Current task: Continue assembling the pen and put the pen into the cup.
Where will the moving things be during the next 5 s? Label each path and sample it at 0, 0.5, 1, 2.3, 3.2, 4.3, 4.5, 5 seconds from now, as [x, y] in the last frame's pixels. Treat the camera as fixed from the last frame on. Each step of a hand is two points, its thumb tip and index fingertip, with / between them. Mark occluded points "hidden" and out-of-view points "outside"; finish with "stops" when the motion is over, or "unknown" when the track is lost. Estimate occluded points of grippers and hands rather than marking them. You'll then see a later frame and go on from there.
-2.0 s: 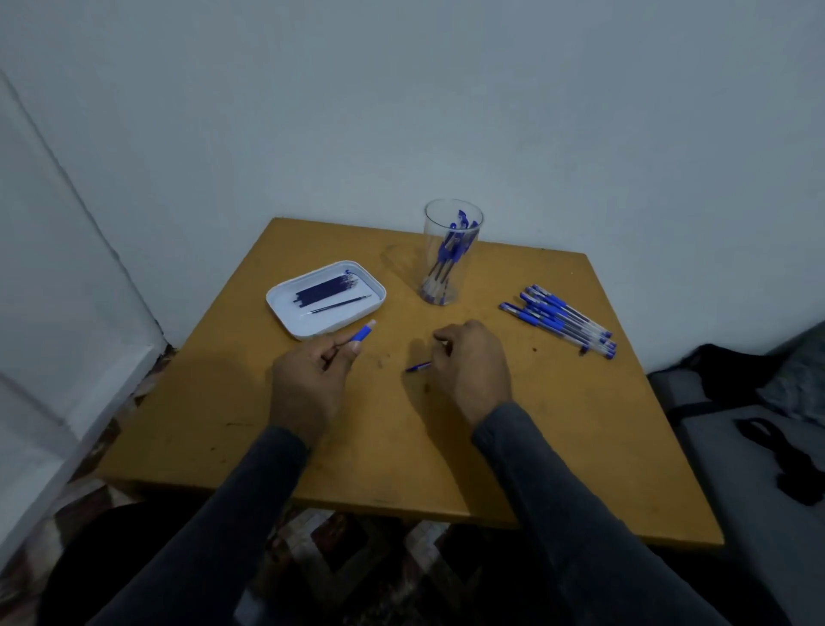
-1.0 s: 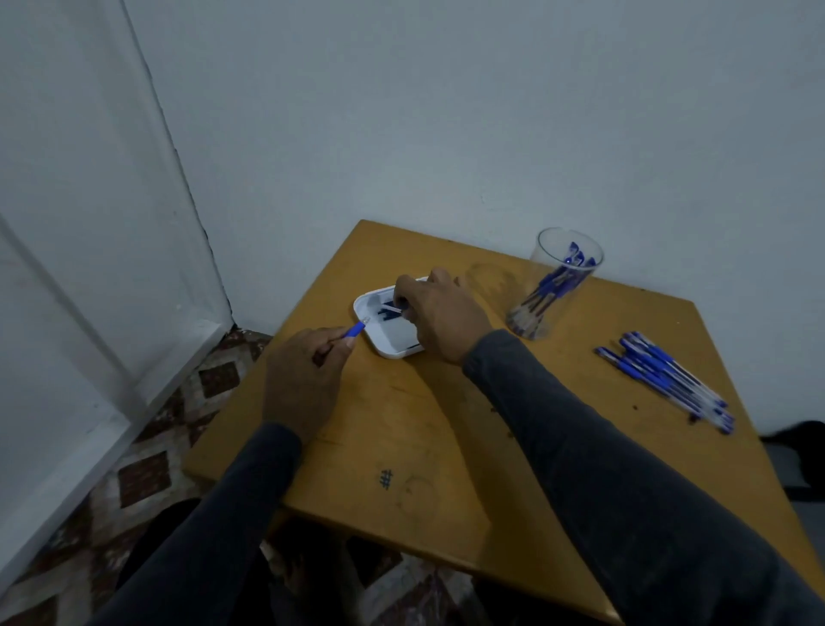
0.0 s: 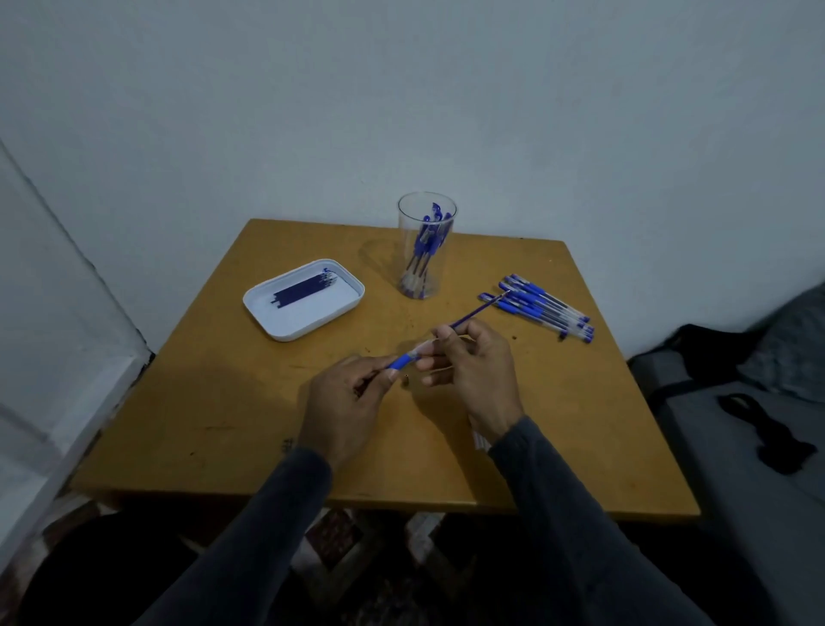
blue gel pen: [384, 372] [383, 375] [380, 370] [377, 376] [377, 375] [368, 366] [370, 368] [379, 371]
clear and blue pen cap: [404, 360] [404, 360] [404, 360] hidden hidden [420, 331] [424, 330] [414, 347]
small metal pen tip: [405, 382] [405, 382] [405, 382] [414, 356] [409, 357] [400, 339] [403, 343] hidden
left hand: [392, 369]/[395, 356] [391, 372]/[394, 357] [386, 367]/[388, 352] [385, 371]/[386, 358] [385, 373]/[387, 361] [372, 365]/[375, 347] [375, 368]/[378, 349] [380, 372]/[384, 353]
right hand: [445, 328]/[437, 335] [437, 339]/[427, 341] [441, 325]/[427, 344] [413, 330]/[421, 370] [410, 354]/[408, 355] [420, 337]/[416, 329] [424, 335]/[417, 326] [414, 351]/[407, 329]

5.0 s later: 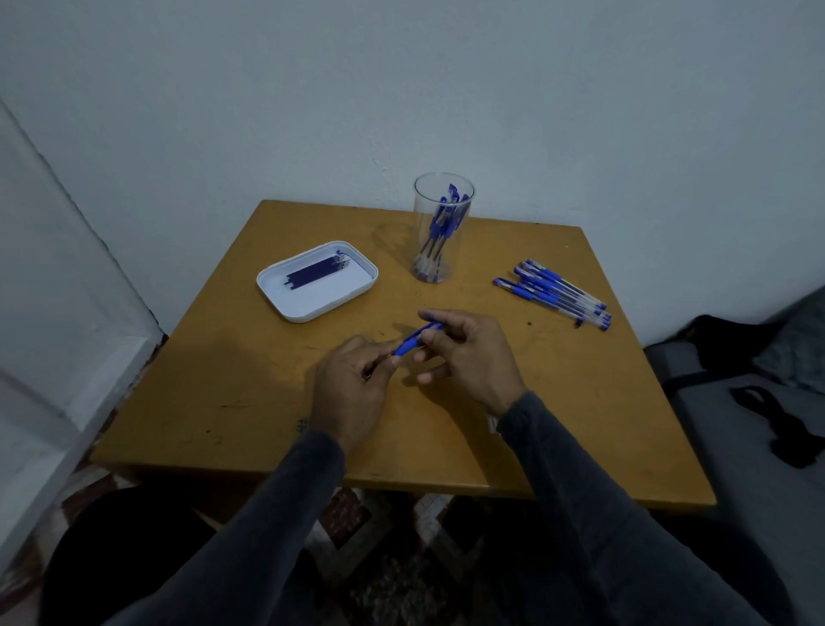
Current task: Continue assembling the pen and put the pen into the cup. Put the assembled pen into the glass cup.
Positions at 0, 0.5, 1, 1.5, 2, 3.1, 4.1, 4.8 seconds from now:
blue gel pen: [393, 354] [397, 355] [476, 191] [443, 195] hidden hidden hidden hidden
blue gel pen: [538, 298] [538, 298] hidden hidden hidden [531, 299] [405, 347] [399, 358]
clear and blue pen cap: [429, 330] [427, 333] [517, 168] [458, 164] hidden hidden hidden hidden
clear and blue pen cap: [505, 283] [505, 283] hidden hidden hidden [502, 287] [433, 320] [428, 339]
left hand: [394, 355]/[399, 335] [396, 357]/[405, 340] [410, 334]/[405, 298] [427, 327]/[418, 295] [426, 325]/[417, 298] [426, 326]/[419, 301] [402, 321]/[410, 333] [405, 357]/[414, 359]
right hand: [429, 334]/[422, 312] [427, 337]/[419, 315] [519, 172]/[521, 143] [455, 169]/[464, 159] [444, 175]/[443, 177] [519, 297]/[523, 270] [417, 324]/[423, 322] [425, 337]/[418, 337]

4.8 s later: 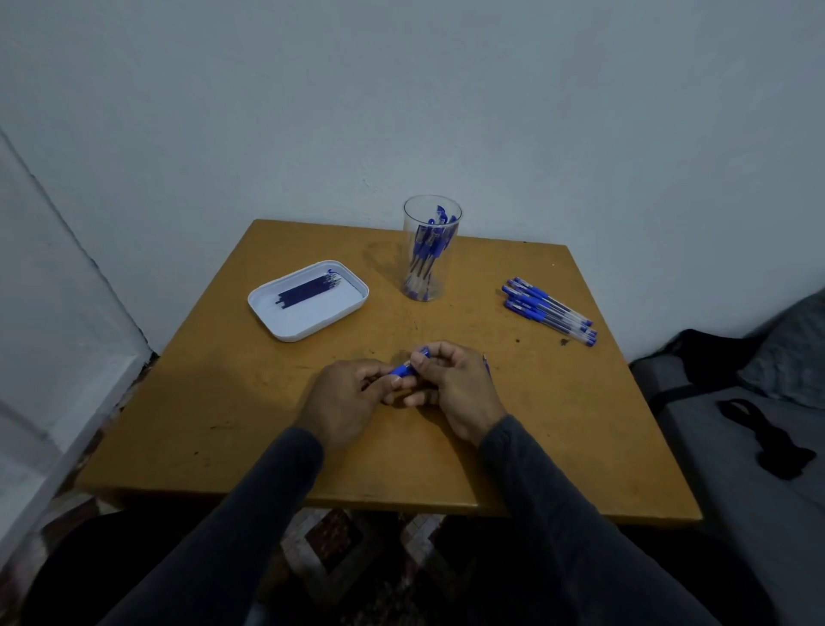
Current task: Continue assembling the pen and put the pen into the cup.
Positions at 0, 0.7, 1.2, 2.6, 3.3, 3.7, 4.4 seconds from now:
blue gel pen: [389, 377] [376, 372] [379, 379] [386, 383] [373, 373] stops
clear and blue pen cap: [418, 358] [435, 347] hidden [405, 367] stops
small metal pen tip: hidden [404, 350] [414, 357] [420, 365] [404, 382] stops
left hand: [395, 376]/[404, 377] [386, 366]/[396, 362] [388, 383]/[390, 369] [389, 383]/[394, 374] [379, 370]/[383, 362] [380, 369]/[382, 358] [386, 371]/[390, 358]
right hand: [415, 356]/[408, 356] [432, 341]/[427, 341] [413, 353]/[416, 356] [419, 373]/[408, 362] [404, 381]/[405, 377] [401, 382]/[402, 374] [498, 308]/[485, 311]

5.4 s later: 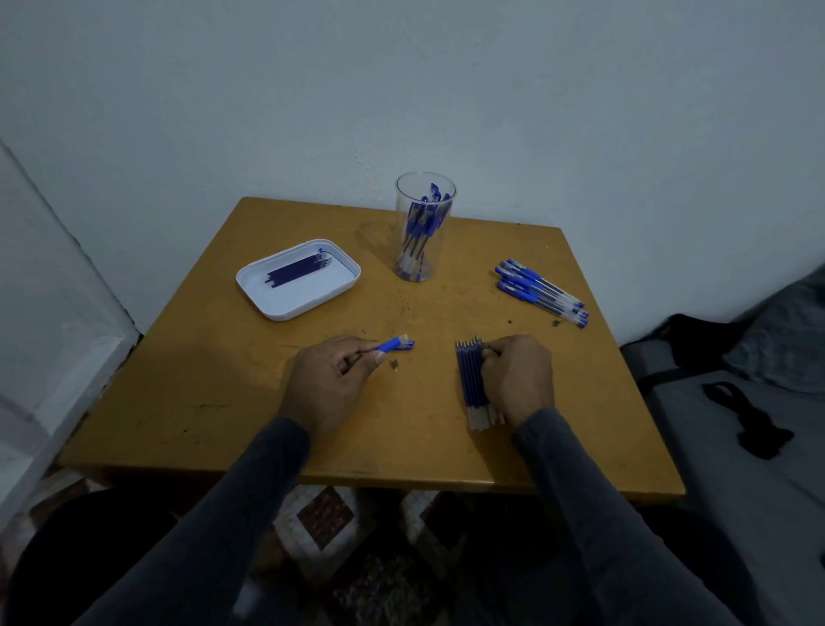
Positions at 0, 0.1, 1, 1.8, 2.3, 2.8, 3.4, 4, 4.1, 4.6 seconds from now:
blue gel pen: [369, 354] [369, 354] [213, 309] [227, 310] [290, 322] [362, 351] [366, 356] stops
blue ink refill: hidden hidden hidden [316, 292] [346, 281] [445, 298] [450, 306] [443, 318] [437, 317] hidden
left hand: [378, 351]/[382, 336] [378, 352]/[382, 338] [213, 301]/[224, 305] [233, 305]/[240, 301] [296, 320]/[300, 310] [371, 347]/[375, 338] [375, 354]/[379, 342] stops
right hand: [491, 346]/[485, 356] [491, 346]/[486, 353] [318, 296]/[298, 288] [311, 295]/[302, 293] [360, 282]/[343, 282] [430, 307]/[421, 316] [432, 312]/[424, 322] [422, 325]/[414, 327] [416, 318]/[411, 321] [442, 315]/[420, 331]

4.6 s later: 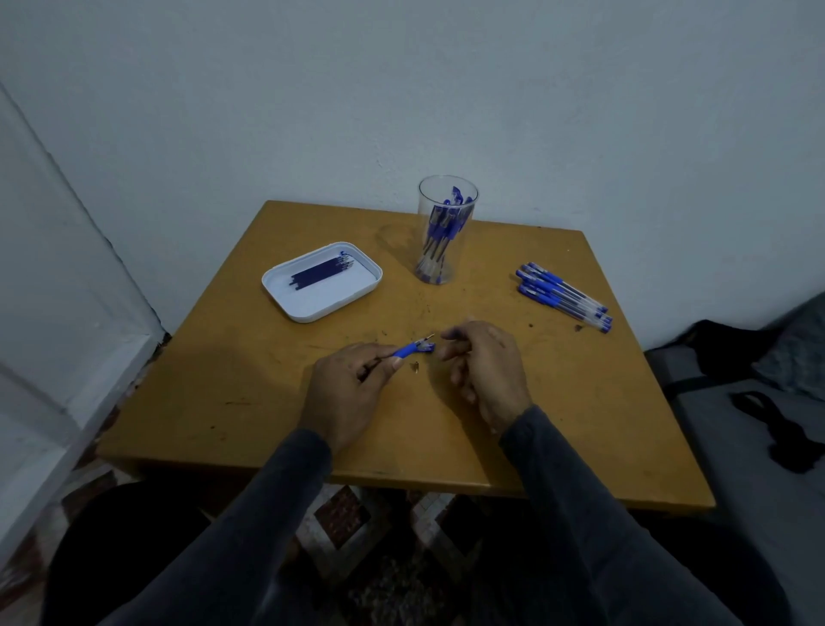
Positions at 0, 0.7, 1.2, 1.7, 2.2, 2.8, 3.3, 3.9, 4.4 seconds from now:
blue gel pen: [387, 359] [386, 359] [388, 360] [389, 361] [390, 364] [389, 365] [371, 348] [383, 358] [389, 360]
clear and blue pen cap: [421, 348] [421, 348] [421, 348] [421, 348] [421, 348] [421, 348] [416, 350] [444, 333] [431, 337]
small metal pen tip: [415, 367] [425, 352] [433, 341] [428, 345] [427, 348] [426, 351] [402, 318] [420, 339] hidden
left hand: [396, 357]/[400, 345] [394, 357]/[398, 346] [396, 358]/[400, 348] [396, 359]/[400, 348] [397, 361]/[401, 351] [396, 366]/[399, 352] [375, 345]/[378, 330] [387, 357]/[392, 341] [392, 360]/[400, 344]
right hand: [463, 318]/[441, 334] [426, 347]/[422, 348] [441, 339]/[431, 336] [430, 322]/[432, 363] [431, 338]/[427, 346] [427, 346]/[426, 354] [418, 346]/[415, 337] [441, 336]/[435, 327] [430, 342]/[435, 329]

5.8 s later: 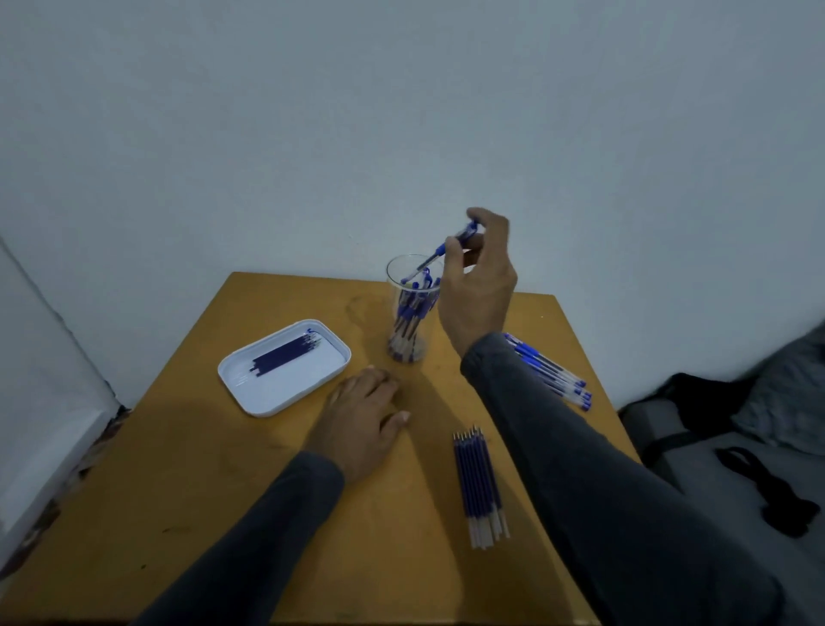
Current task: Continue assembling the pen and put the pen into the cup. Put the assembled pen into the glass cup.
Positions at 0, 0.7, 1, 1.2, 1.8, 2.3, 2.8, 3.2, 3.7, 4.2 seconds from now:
blue gel pen: [549, 386] [549, 386] [549, 386] [549, 386] [540, 390] [485, 384] [345, 436] [336, 454] [336, 465] [332, 467]
clear and blue pen cap: hidden hidden hidden hidden [501, 370] [452, 363] [376, 400] [372, 428] [374, 441] [380, 435]
left hand: [406, 405]/[400, 373] [407, 408]/[401, 378] [406, 408]/[401, 382] [406, 408]/[401, 381] [406, 407]/[401, 380] [391, 411]/[389, 398] [340, 424]/[346, 431] [346, 452]/[351, 457] [346, 458]/[354, 476] [344, 458]/[359, 463]
right hand: [457, 239]/[469, 214] [443, 260]/[438, 262] [502, 361]/[499, 352] [513, 379]/[513, 364] [512, 377]/[513, 360] [452, 369]/[447, 353] [356, 413]/[367, 409] [362, 434]/[362, 426] [369, 444]/[366, 438] [374, 434]/[373, 428]

